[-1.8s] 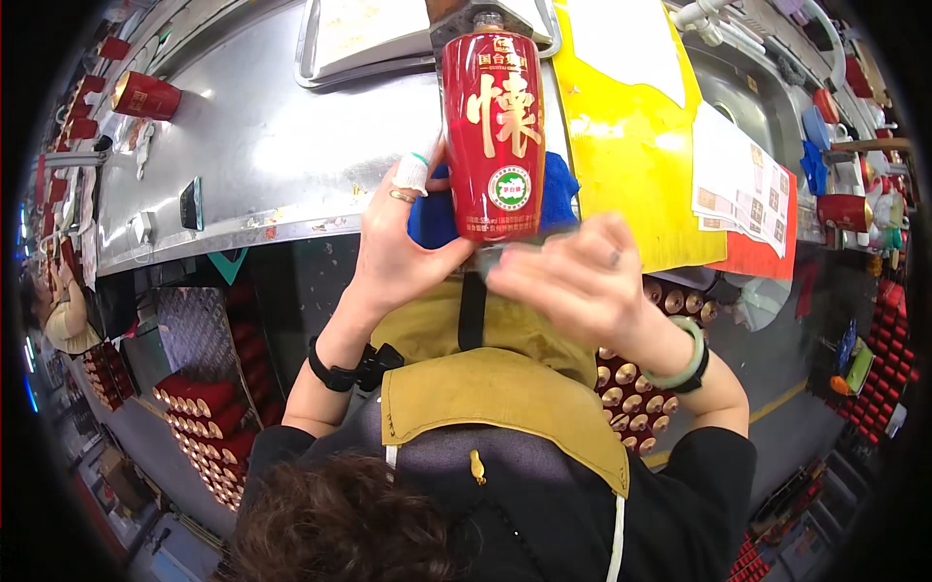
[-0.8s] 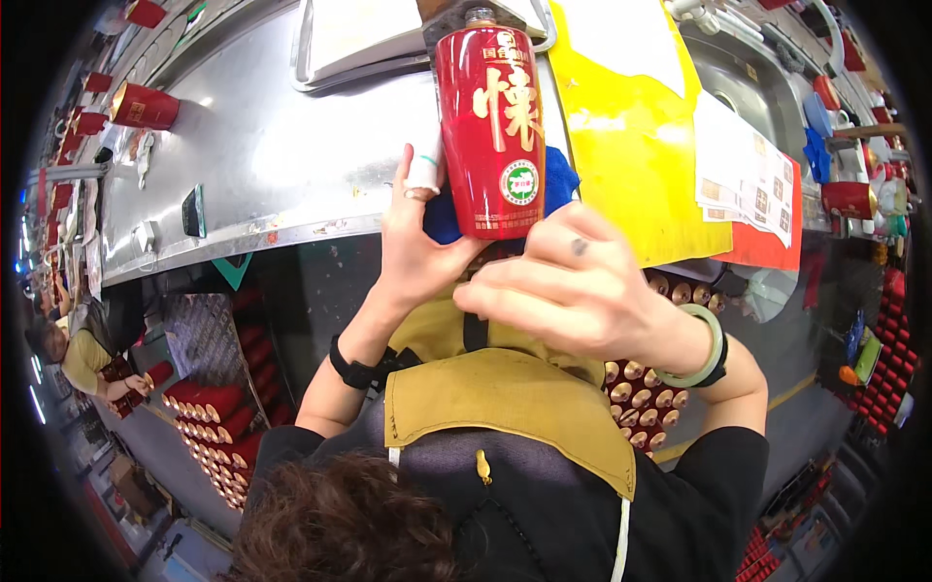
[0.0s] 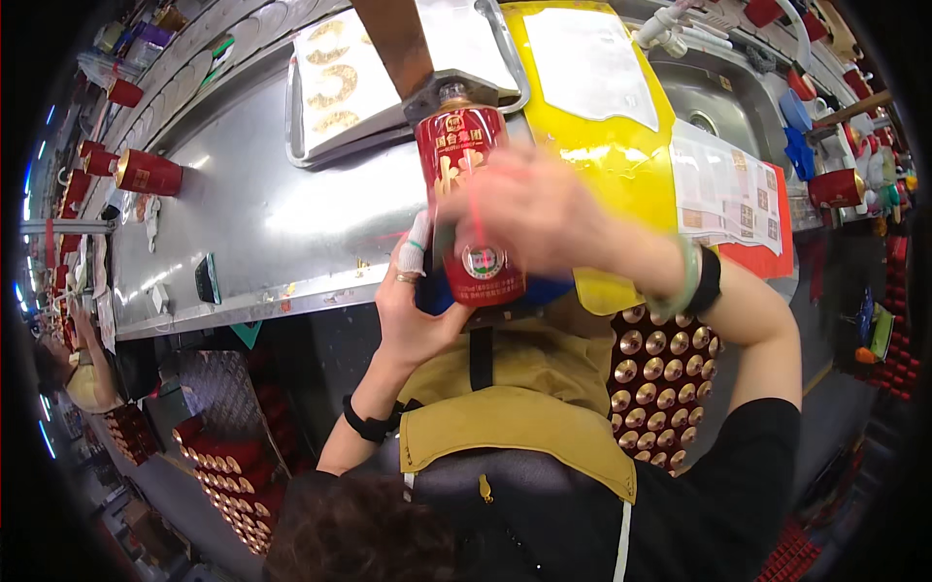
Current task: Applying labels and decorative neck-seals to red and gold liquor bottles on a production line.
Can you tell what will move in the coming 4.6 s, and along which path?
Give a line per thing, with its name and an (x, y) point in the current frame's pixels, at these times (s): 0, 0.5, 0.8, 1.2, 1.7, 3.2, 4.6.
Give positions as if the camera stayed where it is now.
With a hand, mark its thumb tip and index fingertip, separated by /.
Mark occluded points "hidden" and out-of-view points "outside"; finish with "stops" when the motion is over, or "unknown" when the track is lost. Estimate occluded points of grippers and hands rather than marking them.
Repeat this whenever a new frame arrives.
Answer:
dark flat scraper: hidden hidden (475, 220) (490, 343) hidden (542, 132) (541, 154)
left hand: (474, 289)/(428, 217) (473, 283)/(431, 216) (468, 288)/(431, 209) (459, 290)/(425, 221) (482, 285)/(431, 199) (490, 206)/(449, 164) (485, 226)/(430, 156)
right hand: (468, 236)/(461, 222) (452, 67)/(459, 63) (512, 233)/(495, 240) (524, 319)/(503, 320) (734, 152)/(744, 146) (497, 146)/(498, 132) (476, 157)/(503, 143)

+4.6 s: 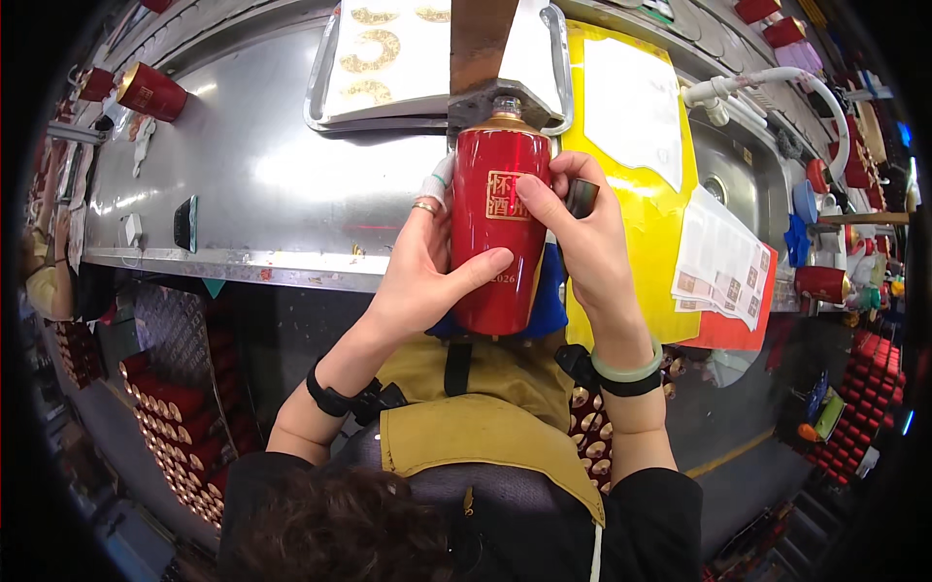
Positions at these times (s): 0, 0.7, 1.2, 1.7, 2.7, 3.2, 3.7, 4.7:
dark flat scraper: (581, 196) (580, 198) (579, 198) (576, 197) (526, 325) (526, 325) (588, 210) (528, 188)
right hand: (517, 181)/(543, 170) (520, 185)/(540, 167) (519, 186)/(539, 167) (527, 188)/(546, 169) (524, 301)/(526, 279) (522, 300)/(528, 283) (587, 201)/(586, 161) (571, 193)/(554, 178)

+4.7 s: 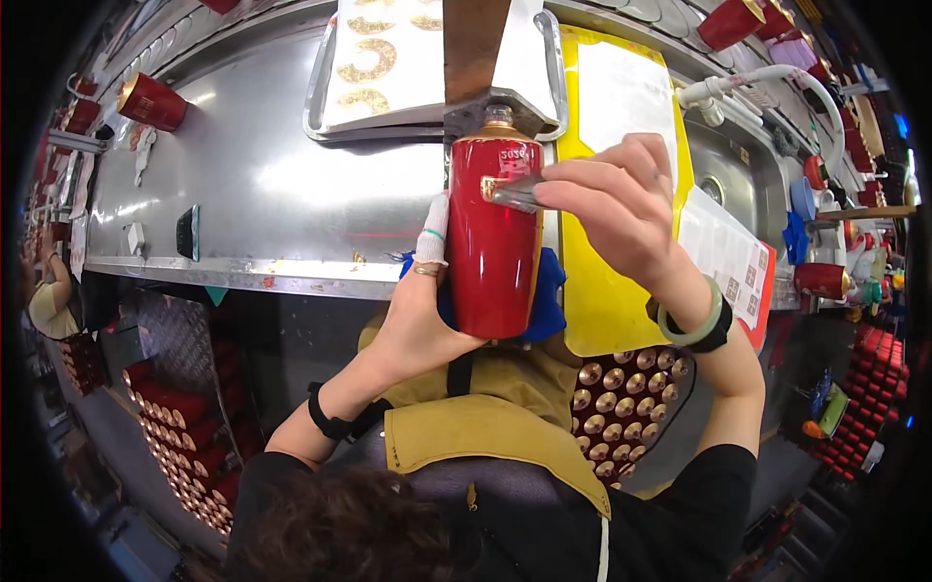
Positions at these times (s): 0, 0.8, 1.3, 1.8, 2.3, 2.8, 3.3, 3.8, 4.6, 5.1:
dark flat scraper: (521, 194) (567, 206) (567, 236) (556, 172) (552, 167) (463, 351) (570, 273) (524, 214) (462, 367) (524, 131)
left hand: (513, 332)/(445, 193) (469, 246)/(472, 173) (457, 245)/(488, 195) (513, 257)/(459, 167) (515, 265)/(459, 168) (359, 212)/(425, 147) (483, 347)/(520, 251) (454, 401)/(488, 307) (316, 288)/(354, 181) (314, 260)/(376, 168)
right hand: (564, 198)/(546, 183) (569, 182)/(554, 158) (584, 235)/(560, 211) (503, 186)/(536, 134) (518, 175)/(542, 124) (520, 331)/(495, 329) (587, 274)/(586, 264) (546, 254)/(522, 250) (500, 352)/(484, 352) (544, 145)/(533, 119)

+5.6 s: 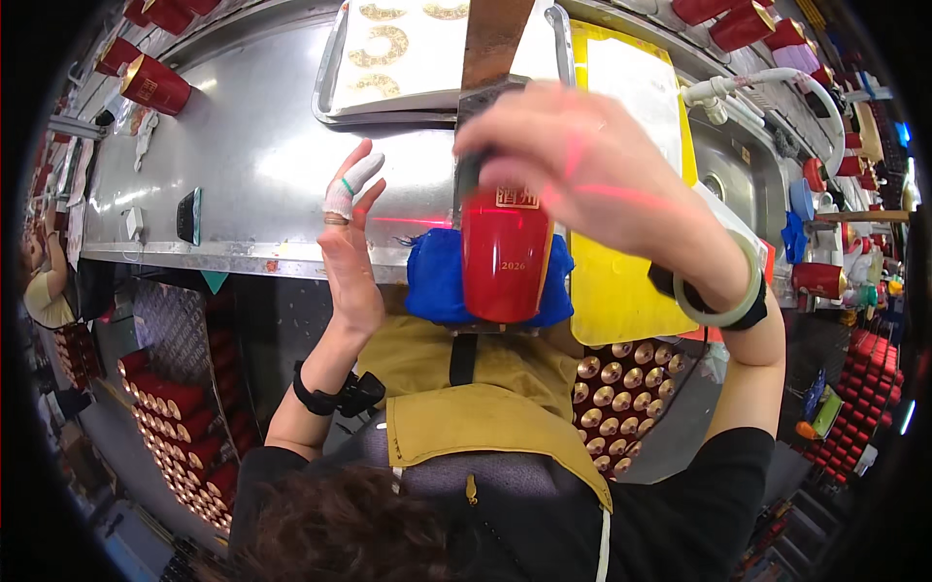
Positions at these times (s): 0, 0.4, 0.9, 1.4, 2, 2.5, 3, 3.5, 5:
red liquor bottle with gold lettering: (507, 226) (507, 226) (507, 226) (502, 225) (138, 149) (138, 128) (126, 131) stops
dark flat scraper: (472, 172) (498, 372) (462, 189) (667, 259) (705, 149) (667, 76) hidden hidden (697, 36)
square gold character decal: (517, 191) (517, 191) (500, 188) (485, 186) hidden hidden hidden (137, 132) hidden
red bottle with gold shoulder: hidden hidden hidden outside outside outside outside outside (195, 130)
red bottle with gold shoulder: hidden hidden hidden outside outside outside outside outside (353, 187)
left hand: (309, 237)/(374, 151) (306, 218)/(377, 148) (305, 210)/(384, 148) (517, 181)/(517, 179) (156, 121)/(134, 144) (146, 105)/(120, 140) outside outside (437, 224)/(358, 133)
right hand: (502, 133)/(505, 119) (530, 317)/(506, 329) (498, 206)/(490, 193) (657, 268)/(682, 253) (726, 150)/(724, 119) (637, 72)/(647, 56) outside outside (595, 13)/outside

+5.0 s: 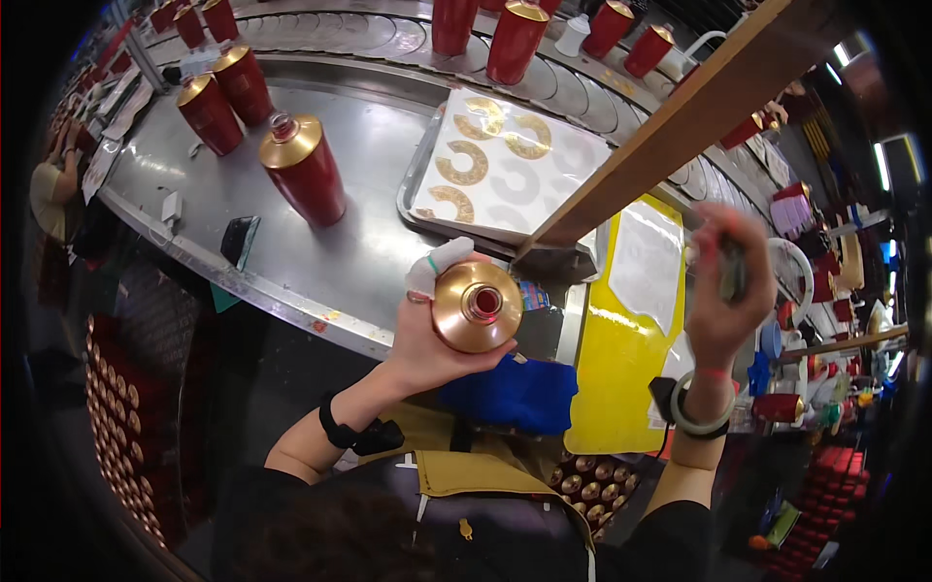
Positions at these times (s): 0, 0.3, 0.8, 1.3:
gold C-shaped neck decal: (529, 135) (529, 135) (560, 205) (602, 230)
right hand: (677, 237)/(680, 216) (585, 180)/(569, 155) (594, 238)/(583, 233) (611, 219)/(631, 217)

